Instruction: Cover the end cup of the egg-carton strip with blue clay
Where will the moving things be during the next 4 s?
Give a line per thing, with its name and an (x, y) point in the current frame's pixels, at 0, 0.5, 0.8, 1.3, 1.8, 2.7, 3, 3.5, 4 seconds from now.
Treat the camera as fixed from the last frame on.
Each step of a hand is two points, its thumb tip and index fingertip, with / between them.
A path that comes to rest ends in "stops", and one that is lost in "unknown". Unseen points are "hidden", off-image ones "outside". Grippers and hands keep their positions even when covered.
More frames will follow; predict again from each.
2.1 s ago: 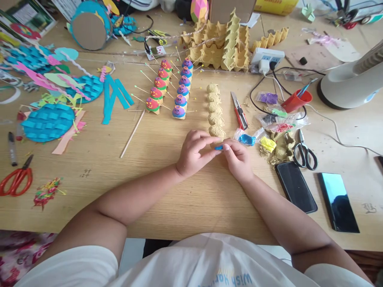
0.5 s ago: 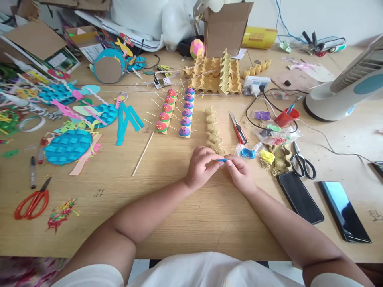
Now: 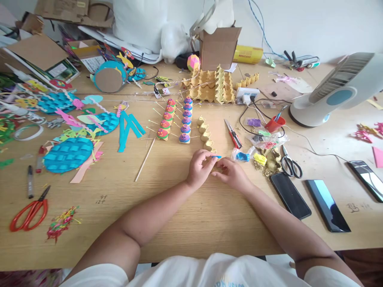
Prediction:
yellow egg-carton strip: (206, 138) (212, 136) (212, 132) (216, 131) (213, 131) stops
left hand: (216, 157)/(215, 157) (213, 156)/(213, 154) (214, 156)/(214, 154) (212, 154)/(212, 152) (214, 155)/(213, 152) (214, 156)/(214, 154) (214, 156)/(213, 154) (215, 156)/(204, 154) (215, 154)/(205, 151)
right hand: (210, 173)/(216, 170) (217, 154)/(220, 159) (218, 154)/(222, 157) (212, 156)/(216, 147) (216, 156)/(215, 146) (221, 152)/(215, 148) stops

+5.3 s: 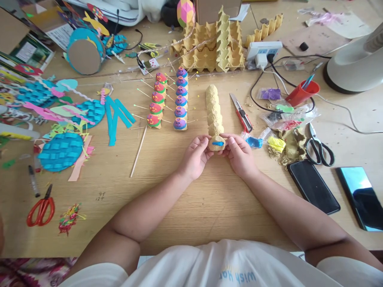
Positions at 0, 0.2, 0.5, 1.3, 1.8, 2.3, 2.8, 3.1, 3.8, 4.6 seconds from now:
left hand: (210, 135)/(209, 138) (205, 134)/(208, 137) (211, 138)/(208, 137) (214, 142)/(208, 140) (218, 145)/(209, 140) (215, 143)/(207, 140) stops
right hand: (229, 137)/(219, 138) (229, 135)/(219, 138) (227, 138)/(220, 137) (218, 147)/(219, 138) (218, 145)/(217, 138) (216, 149)/(216, 141) (217, 147)/(218, 139) stops

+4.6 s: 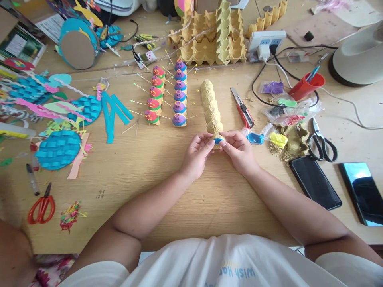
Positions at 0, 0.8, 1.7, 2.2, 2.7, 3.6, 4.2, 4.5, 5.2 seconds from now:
left hand: (216, 139)/(209, 137) (215, 138)/(210, 136) (216, 140)/(214, 134) (217, 140)/(214, 136) (218, 142)/(213, 136) (213, 136)/(214, 133) (212, 137)/(213, 134) (215, 139)/(213, 136) (210, 134)/(214, 134)

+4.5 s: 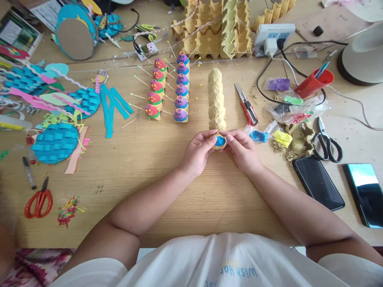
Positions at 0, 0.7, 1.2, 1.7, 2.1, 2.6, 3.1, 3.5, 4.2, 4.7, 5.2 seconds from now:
right hand: (226, 136)/(221, 138) (226, 135)/(223, 134) (228, 133)/(225, 134) (225, 136)/(222, 134) (227, 135)/(223, 131) (224, 138)/(222, 130) (221, 139)/(222, 131) (224, 138)/(223, 128) (219, 142)/(225, 131) (222, 141)/(224, 130) (222, 139)/(224, 130)

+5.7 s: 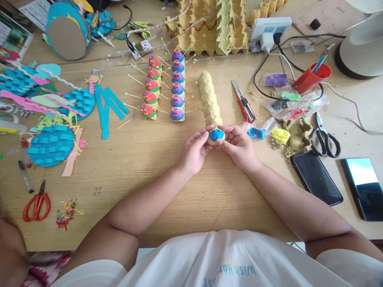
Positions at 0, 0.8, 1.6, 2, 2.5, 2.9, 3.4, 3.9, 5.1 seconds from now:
yellow egg-carton strip: (211, 104) (216, 105) (221, 107) stops
right hand: (217, 140)/(218, 129) (217, 139)/(218, 133) (219, 136)/(216, 132) (222, 132)/(219, 133) (222, 132)/(221, 135) (222, 135)/(217, 131) (222, 135)/(220, 133) (226, 128)/(219, 135) (222, 132)/(225, 133)

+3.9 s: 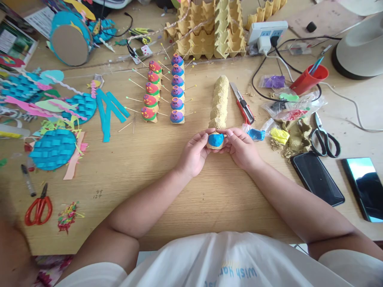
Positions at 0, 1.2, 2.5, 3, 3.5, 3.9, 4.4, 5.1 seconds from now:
left hand: (210, 131)/(214, 131) (212, 132)/(213, 130) (214, 132)/(214, 131) (212, 131)/(213, 130) (213, 132)/(214, 131) (210, 130)/(214, 129) (211, 136)/(214, 127) (216, 145)/(222, 133)
right hand: (226, 130)/(218, 136) (221, 134)/(224, 135) (223, 131)/(224, 133) (221, 134)/(222, 133) (221, 134)/(222, 133) (226, 130)/(222, 130) (226, 134)/(225, 129) (221, 136)/(219, 130)

